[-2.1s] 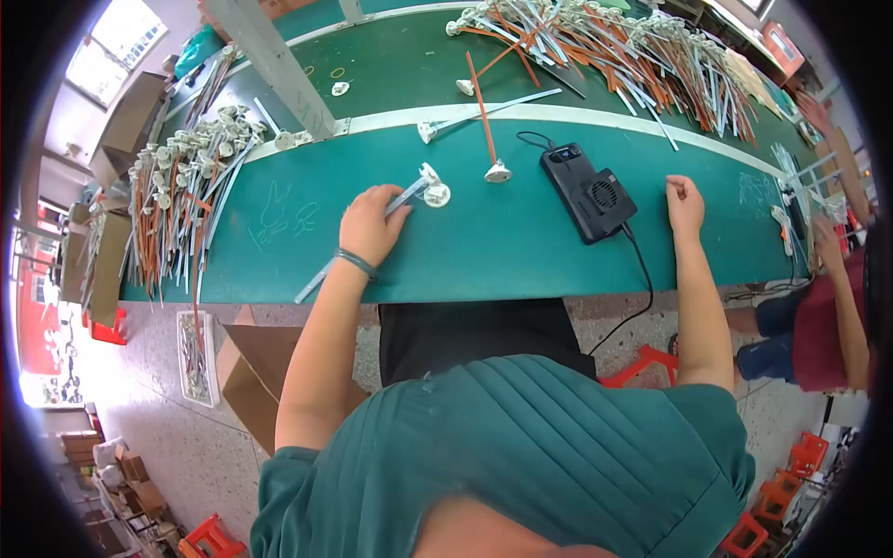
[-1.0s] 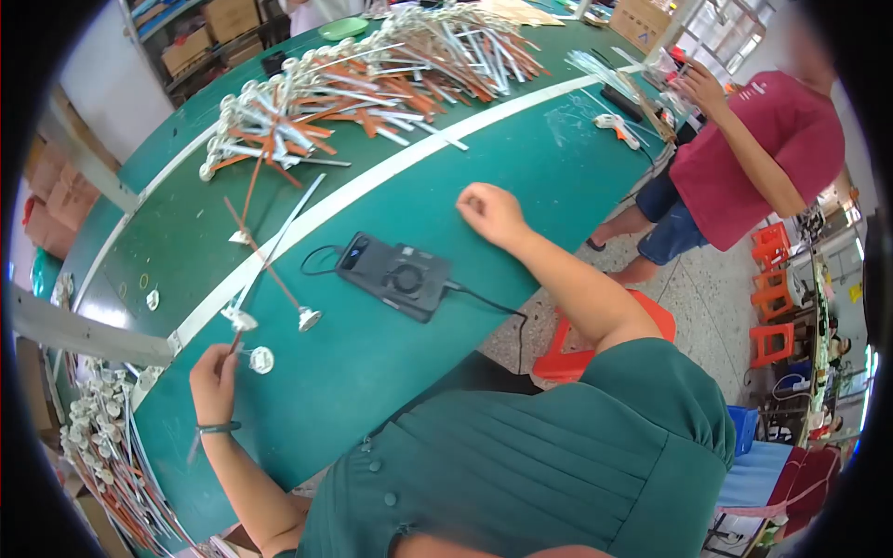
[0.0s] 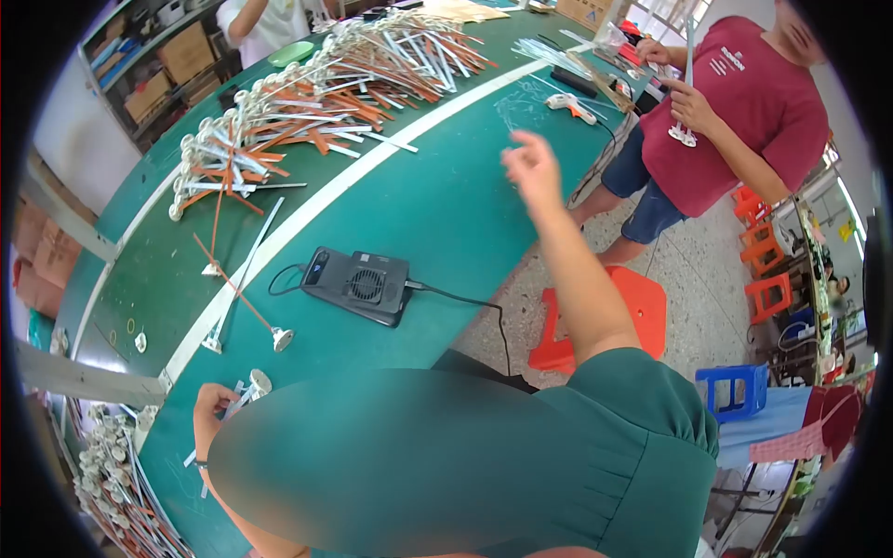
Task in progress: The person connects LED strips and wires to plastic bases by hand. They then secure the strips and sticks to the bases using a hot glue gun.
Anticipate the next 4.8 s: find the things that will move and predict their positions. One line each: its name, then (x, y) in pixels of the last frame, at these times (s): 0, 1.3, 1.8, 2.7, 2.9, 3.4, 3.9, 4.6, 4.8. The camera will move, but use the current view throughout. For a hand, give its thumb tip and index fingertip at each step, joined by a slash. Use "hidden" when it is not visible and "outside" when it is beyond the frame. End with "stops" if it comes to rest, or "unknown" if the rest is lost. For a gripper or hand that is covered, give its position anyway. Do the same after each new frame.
LED strip with round white base: (237, 405) (213, 385) (190, 388) (163, 468) (167, 451) (169, 470) stops
LED strip with round white base: (195, 453) (222, 426) (222, 426) (222, 426) (221, 430) (217, 339) (272, 305) (299, 319) (316, 315)
left hand: (248, 414)/(231, 403) (203, 385)/(204, 377) (255, 390)/(224, 365) (222, 451)/(207, 448) (229, 450)/(215, 447) (265, 447)/(233, 442) (296, 427)/(286, 390) (299, 431)/(270, 419) (304, 428)/(272, 413)
right hand: (505, 154)/(512, 139) (294, 386)/(251, 339) (298, 384)/(274, 351) (275, 408)/(259, 400) (236, 396)/(225, 389) (247, 384)/(245, 375) (286, 374)/(277, 361) (287, 383)/(285, 368) (293, 394)/(292, 380)

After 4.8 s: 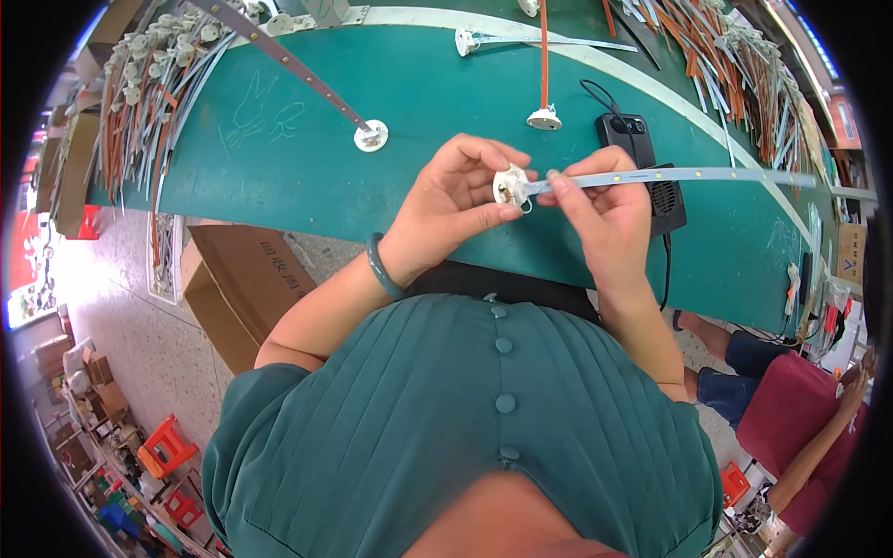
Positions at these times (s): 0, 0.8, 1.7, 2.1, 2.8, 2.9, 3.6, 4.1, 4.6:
LED strip with round white base: (659, 174) (448, 104) stops
LED strip with round white base: (544, 56) (611, 89) (683, 164) (706, 166) (757, 205) (759, 209) (734, 197) (728, 194) (800, 246)
left hand: (511, 212)/(505, 162) (431, 198)/(441, 138) (530, 233)/(534, 173) (553, 231)/(568, 175) (582, 238)/(606, 169) (590, 241)/(614, 170) (590, 252)/(609, 210) (582, 240)/(609, 209) (543, 198)/(560, 144)
right hand: (555, 181)/(568, 172) (620, 70)/(617, 35) (606, 177)/(600, 137) (632, 180)/(630, 139) (703, 196)/(708, 166) (706, 203)/(712, 171) (673, 207)/(673, 174) (666, 204)/(667, 171) (758, 229)/(767, 208)

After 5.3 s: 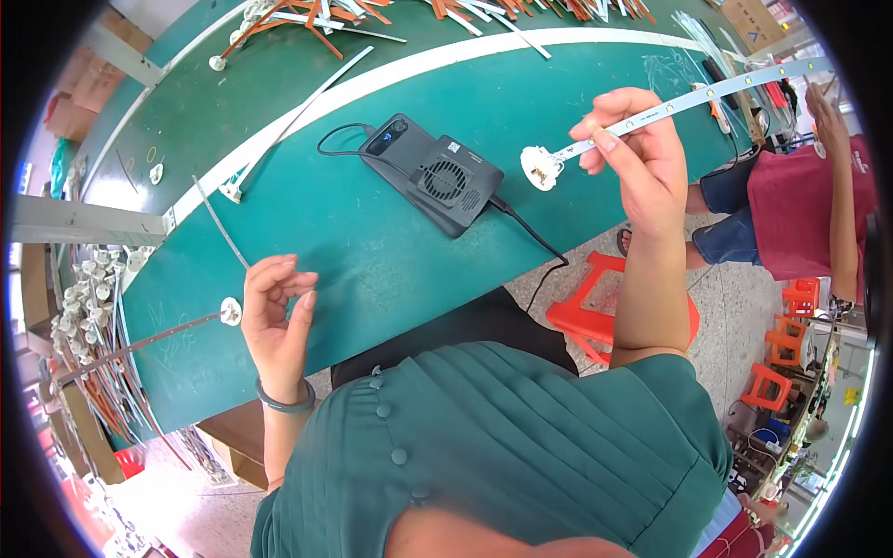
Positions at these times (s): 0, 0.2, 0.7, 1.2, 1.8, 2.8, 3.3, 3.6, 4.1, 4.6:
LED strip with round white base: (673, 107) (670, 106) (663, 101) (698, 86) (653, 102) (525, 143) (521, 143) (516, 143) (515, 136) (613, 102)

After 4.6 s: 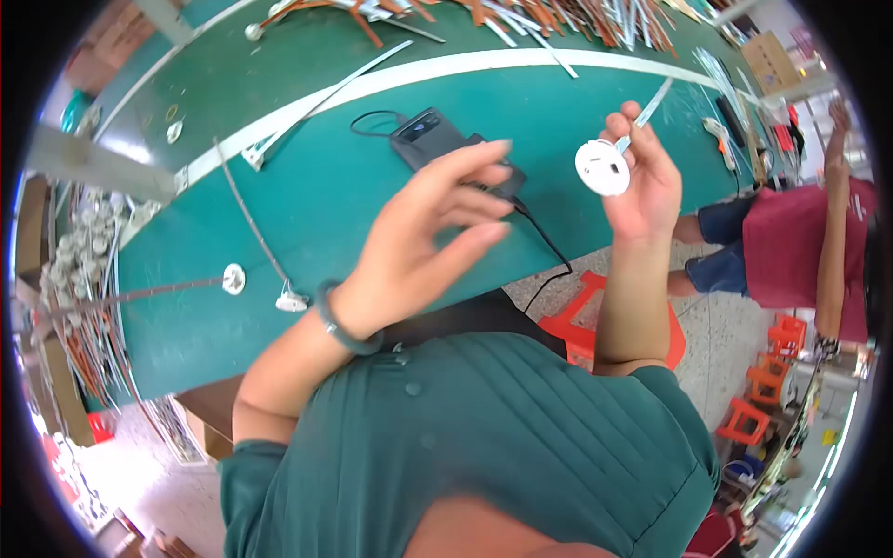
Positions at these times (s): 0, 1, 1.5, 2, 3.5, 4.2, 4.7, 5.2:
LED strip with round white base: (638, 124) (519, 143) (552, 139) (661, 116) hidden (605, 143) stops
LED strip with round white base: (324, 100) (324, 100) (324, 100) (324, 100) (324, 100) (289, 142) (375, 99) (367, 147)
left hand: (485, 229)/(494, 151) (480, 236)/(489, 204) (463, 230)/(464, 197) (430, 225)/(420, 164) (316, 306)/(307, 276) (285, 308)/(266, 281) (300, 282)/(295, 234) (319, 292)/(308, 243)
right hand: (638, 132)/(629, 107) (535, 152)/(521, 128) (544, 162)/(530, 126) (586, 126)/(588, 99) (545, 17)/(545, 6) (282, 139)/(282, 132) (303, 309)/(265, 295) outside/(428, 513)

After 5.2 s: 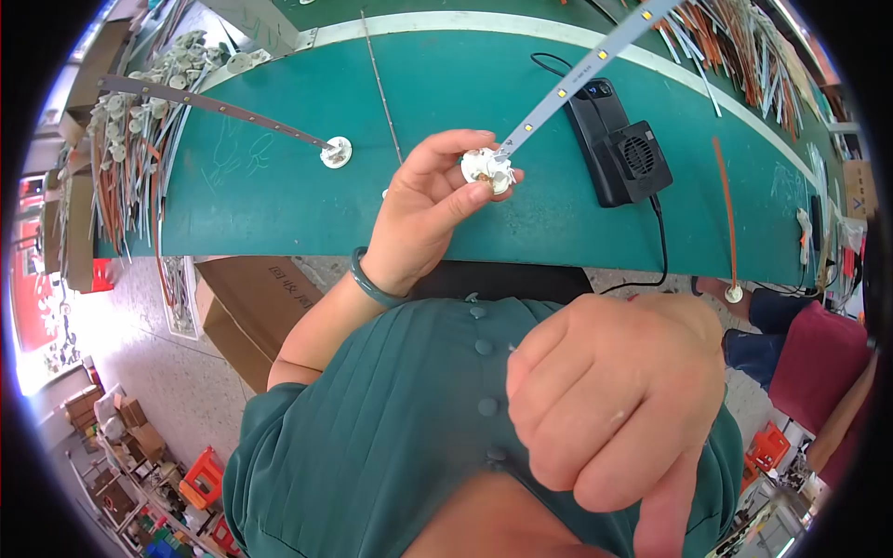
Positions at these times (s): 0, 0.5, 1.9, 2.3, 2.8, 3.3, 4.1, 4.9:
LED strip with round white base: (730, 216) (777, 255) (462, 64) stops
LED strip with round white base: (575, 81) (532, 40) (642, 132) (627, 139) (628, 139) (627, 139) (674, 274) (661, 130)
left hand: (486, 191)/(488, 137) (485, 151)/(478, 122) (569, 229)/(573, 203) (544, 214)/(556, 210) (547, 213)/(558, 206) (563, 237)/(575, 183) (541, 217)/(534, 141) (558, 240)/(558, 158)
right hand: (626, 543)/(588, 469) (727, 239)/(749, 239) (614, 175)/(606, 174) (601, 179)/(602, 182) (606, 174)/(604, 175) (606, 171)/(601, 170) (589, 229)/(603, 223) (599, 184)/(603, 161)

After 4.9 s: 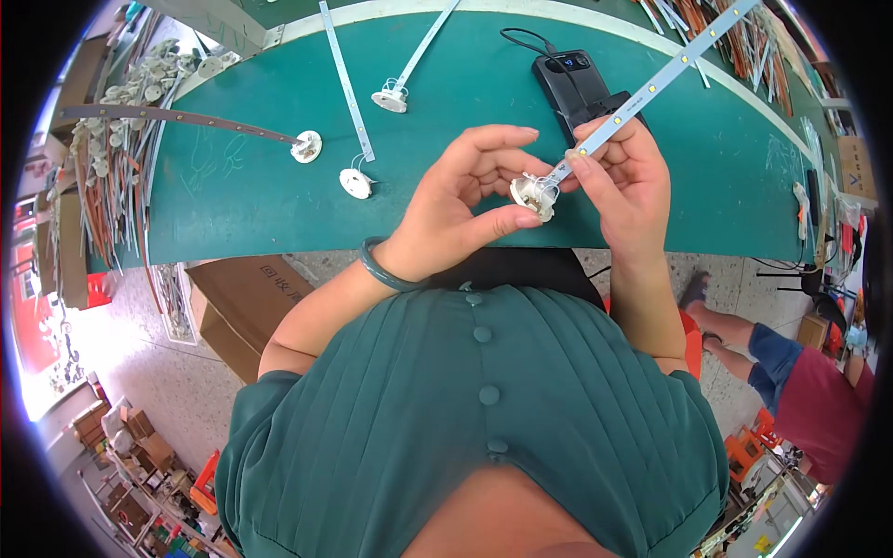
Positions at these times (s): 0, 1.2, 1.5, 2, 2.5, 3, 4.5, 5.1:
LED strip with round white base: (642, 98) (689, 171) (651, 124) (595, 119) (582, 123) (593, 121) outside outside
left hand: (532, 220)/(528, 132) (526, 216)/(524, 124) (532, 227)/(529, 132) (533, 198)/(561, 151) (536, 202)/(560, 172) (530, 207)/(555, 179) (395, 149)/(404, 118) (404, 137)/(413, 112)
right hand: (574, 158)/(578, 133) (570, 183)/(578, 163) (594, 149)/(591, 132) (596, 123)/(578, 114) (580, 132)/(565, 123) (582, 133)/(567, 121) outside outside

